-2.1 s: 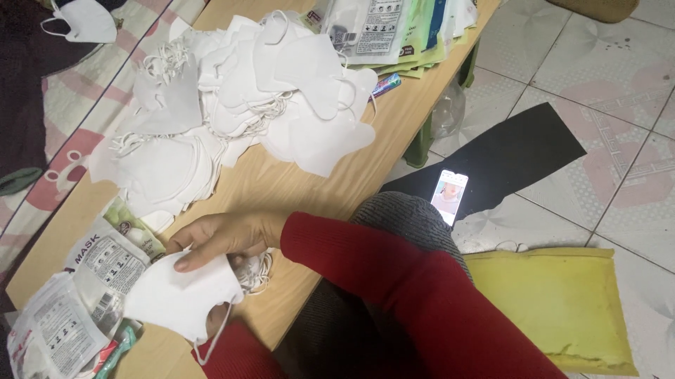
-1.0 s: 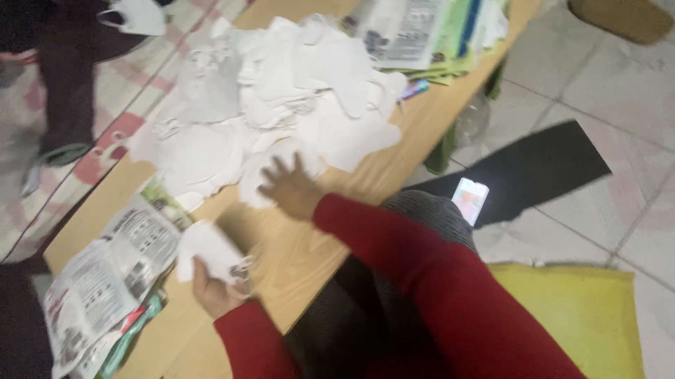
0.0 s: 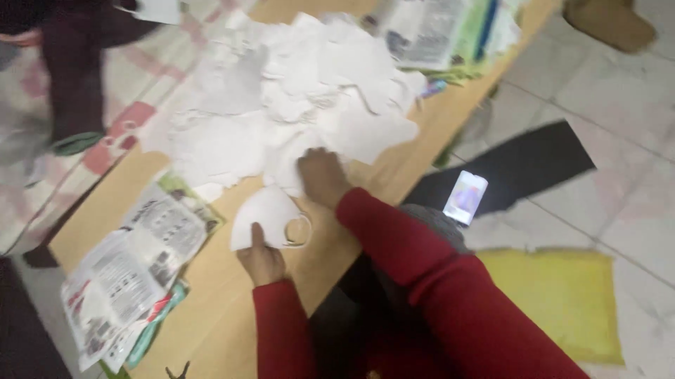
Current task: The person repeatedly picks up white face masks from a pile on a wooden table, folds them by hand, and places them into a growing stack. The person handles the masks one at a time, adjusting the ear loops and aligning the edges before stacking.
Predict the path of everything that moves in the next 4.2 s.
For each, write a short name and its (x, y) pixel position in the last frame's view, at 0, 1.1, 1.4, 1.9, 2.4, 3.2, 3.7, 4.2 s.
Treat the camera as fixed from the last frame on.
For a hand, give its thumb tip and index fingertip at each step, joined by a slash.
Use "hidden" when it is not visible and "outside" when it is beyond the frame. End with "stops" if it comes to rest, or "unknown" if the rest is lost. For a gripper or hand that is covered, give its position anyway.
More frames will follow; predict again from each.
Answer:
stack of white face masks: (266, 217) (270, 218) (266, 230) (276, 232) (274, 243) (278, 239) (290, 249) (291, 243)
white face mask: hidden hidden hidden hidden hidden (292, 185) (288, 239) hidden
left hand: (254, 222)/(243, 218) (240, 239)/(259, 243) (251, 237)/(254, 228) (256, 238)/(246, 231) (239, 248)/(257, 240) (254, 242)/(232, 235) (270, 244)/(267, 237) (265, 242)/(264, 234)
right hand: (310, 176)/(309, 168) (273, 236)/(275, 232) (279, 240)/(282, 230) (306, 197)/(302, 192) (278, 248)/(277, 249) (304, 181)/(303, 172) (285, 223)/(281, 214) (311, 190)/(310, 188)

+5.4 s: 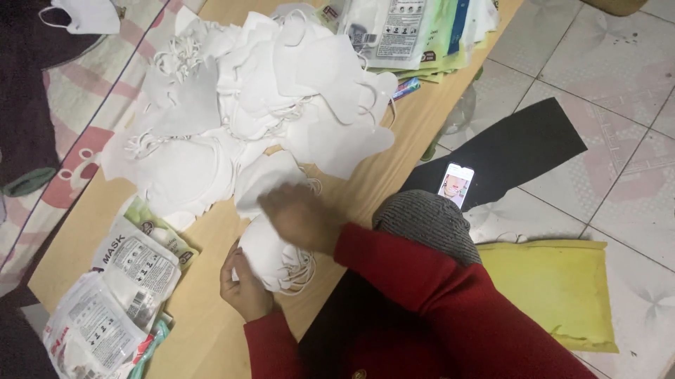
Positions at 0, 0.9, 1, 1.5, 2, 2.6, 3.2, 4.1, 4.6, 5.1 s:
stack of white face masks: (270, 254) (274, 254) (274, 255) (273, 261) (269, 259) (269, 265) (259, 251) (254, 253) (261, 248) (254, 271)
white face mask: hidden hidden hidden hidden (265, 187) (260, 248) hidden hidden hidden hidden
white face mask: hidden hidden hidden hidden hidden hidden hidden hidden (263, 181) (252, 247)
left hand: (240, 257)/(244, 257) (244, 262)/(242, 253) (245, 262)/(242, 254) (239, 260)/(246, 252) (239, 262)/(234, 252) (245, 259)/(238, 250) (237, 264)/(227, 258) (231, 266)/(189, 267) (236, 262)/(231, 255) (209, 266)/(231, 255)
right hand: (269, 211)/(262, 202) (283, 204)/(285, 196) (280, 221)/(283, 196) (278, 228)/(276, 215) (291, 221)/(285, 200) (277, 265)/(270, 257) (290, 217)/(288, 194) (289, 215)/(285, 191) (281, 206)/(282, 196) (263, 264)/(260, 259)

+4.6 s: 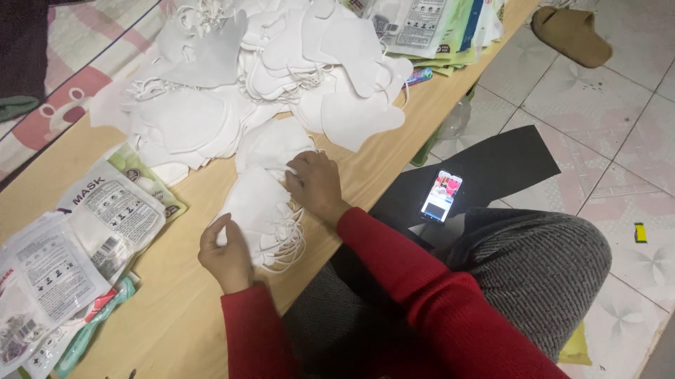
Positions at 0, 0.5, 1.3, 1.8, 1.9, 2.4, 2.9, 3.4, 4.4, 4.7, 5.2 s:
stack of white face masks: (258, 214) (255, 227) (258, 232) (250, 220) (251, 222) (249, 215) stops
white face mask: (274, 147) (259, 200) hidden hidden hidden hidden hidden hidden hidden hidden hidden
white face mask: hidden hidden (271, 154) (277, 142) (272, 165) (249, 209) hidden hidden hidden hidden hidden
left hand: (231, 223)/(228, 215) (213, 212)/(232, 211) (228, 227)/(227, 223) (221, 224)/(217, 216) (227, 220)/(221, 210) (237, 222)/(189, 216) (244, 223)/(243, 208) stops
right hand: (287, 174)/(288, 166) (266, 220)/(264, 213) (276, 215)/(278, 210) (297, 164)/(293, 160) (283, 197)/(281, 193) (265, 236)/(267, 225) (267, 231)/(270, 219) (267, 230)/(272, 219) (267, 226)/(269, 214) stops

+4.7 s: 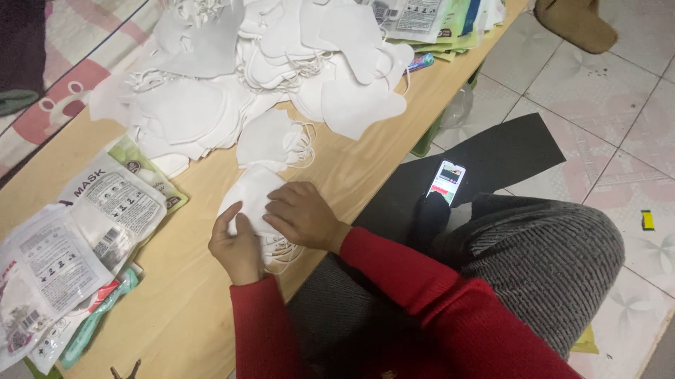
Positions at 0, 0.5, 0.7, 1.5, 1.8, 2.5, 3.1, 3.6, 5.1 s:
stack of white face masks: (253, 205) (252, 210) (255, 210) (256, 212) (255, 210) (256, 210) (258, 211) (260, 210) (270, 217)
white face mask: hidden hidden hidden hidden hidden hidden hidden (268, 144) (272, 162)
left hand: (242, 219)/(240, 205) (243, 222)/(240, 209) (243, 222)/(240, 209) (241, 223)/(238, 211) (241, 222)/(237, 210) (241, 221)/(238, 209) (241, 223)/(237, 210) (242, 222)/(239, 210) (224, 218)/(242, 213)
right hand: (265, 219)/(268, 210) (266, 220)/(269, 213) (272, 207)/(269, 194) (281, 177)/(281, 160) (282, 172)/(281, 169) (281, 170)/(281, 170) (282, 174)/(282, 173) (282, 173)/(283, 171) (291, 170)/(288, 167)

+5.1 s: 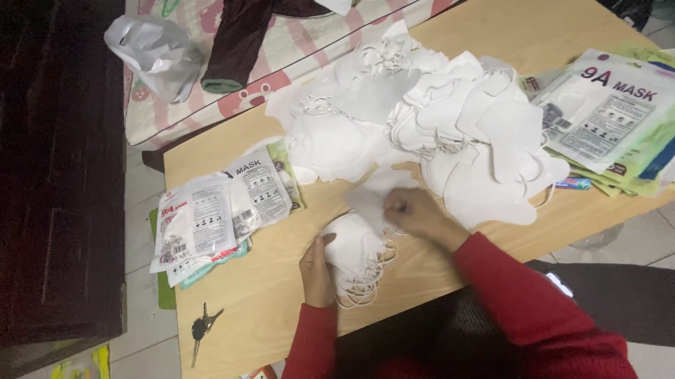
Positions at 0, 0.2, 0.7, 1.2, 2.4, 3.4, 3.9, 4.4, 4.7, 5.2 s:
stack of white face masks: (352, 249) (349, 251) (351, 249) (352, 242) (357, 246) (362, 243) (361, 252) (360, 247) (362, 252) (363, 236)
white face mask: (376, 200) (347, 234) hidden hidden hidden hidden hidden hidden hidden hidden
white face mask: hidden hidden hidden hidden hidden (388, 194) (376, 209) (377, 198) (367, 224) hidden
left hand: (316, 235)/(332, 234) (341, 243)/(341, 237) (331, 248)/(321, 233) (335, 230)/(322, 213) (324, 231)/(342, 224) (346, 241)/(349, 231) (335, 233)/(347, 227) (334, 237)/(346, 237) (319, 232)/(343, 231) (340, 240)/(334, 225)
right hand: (389, 216)/(387, 210) (370, 250)/(366, 246) (397, 199)/(399, 196) (395, 207)/(394, 202) (396, 182)/(395, 165) (403, 187)/(409, 173) (396, 192)/(399, 186) (402, 182)/(402, 181) (379, 204)/(380, 204) (398, 188)/(406, 169)

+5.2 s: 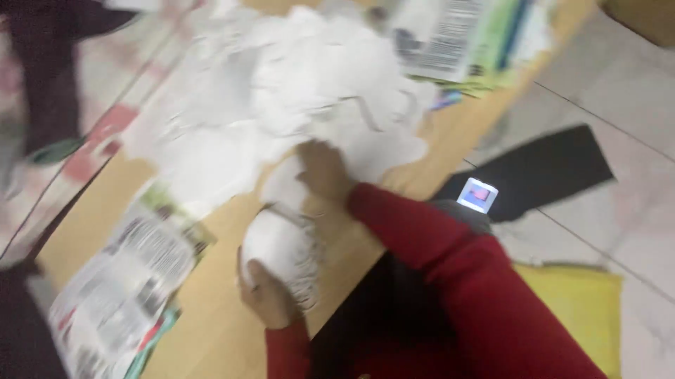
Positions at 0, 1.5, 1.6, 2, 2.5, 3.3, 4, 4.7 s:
stack of white face masks: (278, 248) hidden (209, 271) (275, 237) (267, 259) (277, 248) (273, 254) (286, 243)
small stack of white face masks: (287, 184) (289, 215) (296, 192) (300, 180) stops
right hand: (301, 178)/(301, 155) (293, 251)/(277, 238) (293, 210)/(291, 204) (306, 188)/(303, 184) (270, 243)/(265, 227) (296, 202)/(297, 205) (274, 239)/(279, 239) (298, 220)/(297, 198)

